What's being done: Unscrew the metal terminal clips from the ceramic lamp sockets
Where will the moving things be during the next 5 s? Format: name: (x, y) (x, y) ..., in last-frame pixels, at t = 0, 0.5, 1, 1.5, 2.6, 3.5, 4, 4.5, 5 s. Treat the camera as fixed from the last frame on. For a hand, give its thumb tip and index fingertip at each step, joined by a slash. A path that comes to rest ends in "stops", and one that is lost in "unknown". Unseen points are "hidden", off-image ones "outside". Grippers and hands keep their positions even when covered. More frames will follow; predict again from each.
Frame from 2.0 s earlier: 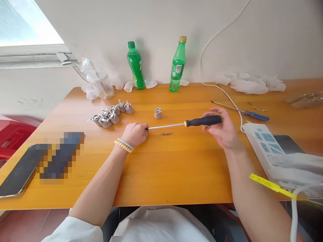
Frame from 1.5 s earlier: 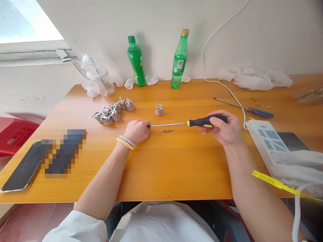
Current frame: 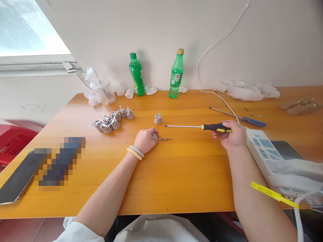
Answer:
black and yellow screwdriver: (204, 127) (205, 125) (206, 124) (207, 126) (192, 134) (186, 132) stops
grey ceramic lamp socket: (154, 136) (115, 139) (132, 136) (147, 132) (148, 137) stops
left hand: (156, 138)/(157, 135) (119, 143)/(118, 142) (132, 140)/(134, 139) (154, 135)/(151, 133) (150, 140)/(150, 138) (145, 140)/(145, 138) stops
right hand: (222, 124)/(222, 124) (223, 122)/(225, 123) (225, 122)/(226, 123) (227, 123)/(227, 125) (210, 127)/(209, 128) (206, 129)/(207, 125) (213, 127)/(208, 122) (208, 130)/(206, 121) (212, 123)/(205, 124)

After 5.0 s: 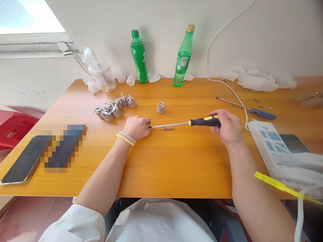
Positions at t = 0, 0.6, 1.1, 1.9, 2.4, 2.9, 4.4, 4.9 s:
black and yellow screwdriver: (191, 122) (191, 122) (197, 121) (203, 121) (203, 121) (203, 120) (205, 121) (217, 112)
grey ceramic lamp socket: (148, 126) (148, 126) (150, 124) (145, 116) (131, 110) hidden (139, 119) (139, 119)
left hand: (148, 128)/(148, 126) (148, 129)/(147, 126) (150, 128)/(149, 123) (151, 119)/(146, 113) (141, 111)/(135, 109) unknown
right hand: (221, 113)/(212, 114) (218, 117)/(214, 112) (217, 112)/(219, 115) (224, 111)/(226, 116) (223, 112)/(225, 116) (224, 111)/(227, 116) (227, 112)/(229, 117) (242, 110)/(241, 115)

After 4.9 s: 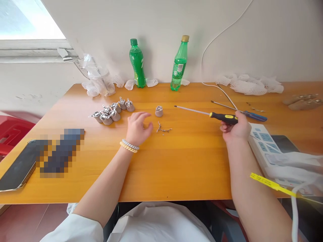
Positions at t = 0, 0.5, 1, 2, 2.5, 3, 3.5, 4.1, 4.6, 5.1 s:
black and yellow screwdriver: (212, 114) (210, 113) (208, 114) (210, 114) (209, 110) (216, 103) (210, 103) (197, 118) (195, 123) (193, 125)
grey ceramic lamp socket: (137, 122) (138, 122) (140, 120) (168, 103) stops
grey ceramic lamp socket: (130, 106) (130, 106) (130, 106) (130, 106) (130, 106) (130, 106) (139, 109) (140, 120) (146, 127) (147, 130)
left hand: (150, 123)/(151, 116) (143, 125)/(141, 119) (143, 123)/(141, 116) (171, 109)/(168, 103) (126, 101)/(122, 95) (128, 112)/(128, 101) (138, 110)/(136, 105) (143, 121)/(140, 116) (151, 128)/(150, 124) (150, 131)/(149, 125)
right hand: (235, 113)/(234, 117) (232, 112)/(229, 117) (232, 112)/(229, 117) (233, 111)/(231, 117) (230, 112)/(228, 114) (230, 112)/(227, 112) (228, 110)/(226, 111) (218, 113)/(214, 117) (215, 115)/(211, 119) (214, 115)/(210, 120)

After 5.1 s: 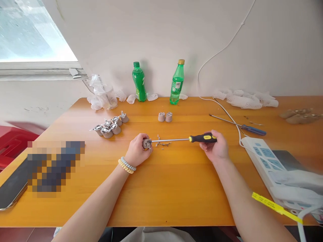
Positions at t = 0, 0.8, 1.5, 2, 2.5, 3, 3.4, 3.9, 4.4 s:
black and yellow screwdriver: (192, 139) (195, 140) (191, 140) (187, 139) (185, 139) (186, 139) stops
left hand: (149, 145)/(148, 139) (149, 144)/(150, 138) (145, 143)/(148, 137) (144, 146)/(146, 140) (142, 145)/(144, 140) (143, 147)/(145, 143) (146, 146)/(145, 141) (145, 151)/(145, 141) (148, 150)/(146, 143)
right hand: (211, 130)/(208, 134) (215, 131)/(212, 135) (218, 131)/(209, 135) (207, 132)/(206, 133) (204, 133)/(205, 132) (203, 133)/(204, 132) (204, 130)/(202, 133) (204, 129)/(206, 136) (206, 135)/(206, 133)

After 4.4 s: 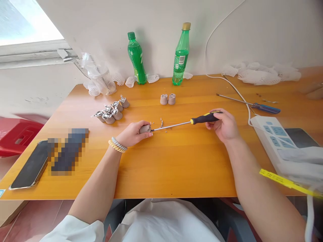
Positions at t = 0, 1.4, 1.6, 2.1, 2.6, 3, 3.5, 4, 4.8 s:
black and yellow screwdriver: (193, 121) (194, 122) (195, 122) (200, 123) (200, 123) (197, 122) (195, 125) stops
grey ceramic lamp socket: (145, 129) (149, 130) (150, 132) (152, 134) (152, 134) (150, 132) (149, 133) stops
left hand: (152, 134)/(150, 127) (154, 134)/(153, 127) (156, 136)/(153, 128) (159, 140)/(154, 133) (157, 139)/(157, 129) (154, 135)/(153, 127) (154, 135)/(151, 131) (153, 135)/(150, 130) (152, 134)/(148, 131)
right hand: (213, 115)/(213, 113) (214, 108)/(215, 115) (213, 108)/(214, 116) (219, 106)/(220, 116) (219, 114)/(219, 113) (216, 114)/(217, 113) (222, 107)/(214, 115) (219, 113)/(213, 115) (218, 119)/(215, 109)

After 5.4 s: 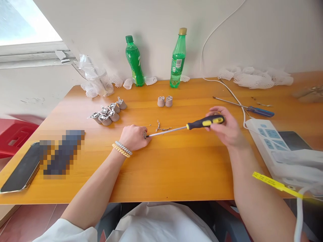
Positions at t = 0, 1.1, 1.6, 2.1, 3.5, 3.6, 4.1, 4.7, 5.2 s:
black and yellow screwdriver: (189, 126) (197, 123) (192, 127) (194, 125) (191, 128) (196, 125) (200, 116) (192, 126) (187, 127)
right hand: (213, 120)/(210, 112) (212, 117)/(216, 115) (208, 120)/(212, 117) (211, 119)/(216, 116) (209, 118)/(209, 117) (211, 119)/(215, 117) (216, 113)/(222, 114) (207, 120)/(213, 120) (212, 116)/(207, 120)

